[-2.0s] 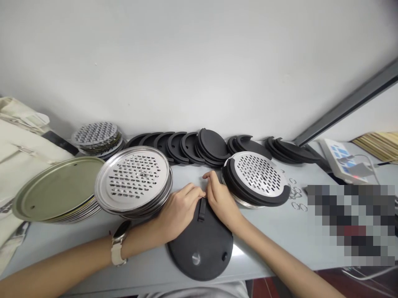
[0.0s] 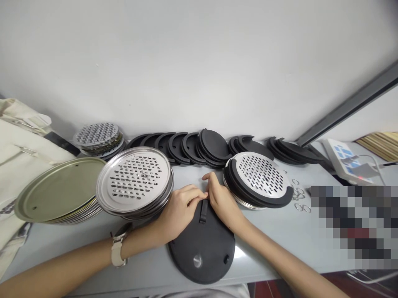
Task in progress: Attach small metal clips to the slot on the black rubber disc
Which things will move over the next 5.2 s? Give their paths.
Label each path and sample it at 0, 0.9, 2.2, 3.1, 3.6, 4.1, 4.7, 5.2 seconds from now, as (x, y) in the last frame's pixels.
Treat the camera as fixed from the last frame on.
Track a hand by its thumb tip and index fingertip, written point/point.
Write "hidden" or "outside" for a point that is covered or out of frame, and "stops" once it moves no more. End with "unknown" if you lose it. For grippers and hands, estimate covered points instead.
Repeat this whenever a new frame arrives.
right hand: (210, 190)/(203, 180) (210, 189)/(203, 182) (217, 208)/(214, 206) (220, 206)/(212, 202) (220, 205)/(213, 203) (221, 205)/(214, 203) (220, 205)/(214, 203) (221, 208)/(211, 201)

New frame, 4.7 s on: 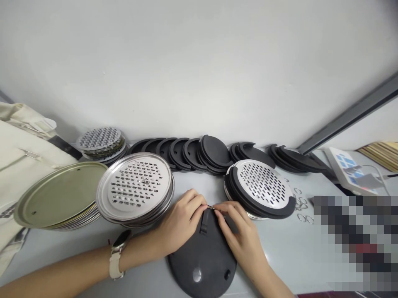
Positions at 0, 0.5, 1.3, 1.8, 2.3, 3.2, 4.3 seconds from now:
left hand: (203, 204)/(207, 211) (201, 204)/(208, 208) (204, 205)/(208, 210) (203, 205)/(209, 211) (202, 204)/(210, 210) (206, 208)/(216, 208) (202, 205)/(205, 212)
right hand: (221, 214)/(214, 211) (222, 217)/(211, 209) (220, 224)/(210, 208) (221, 223)/(212, 205) (215, 240)/(213, 208) (222, 238)/(221, 208) (221, 233)/(213, 209)

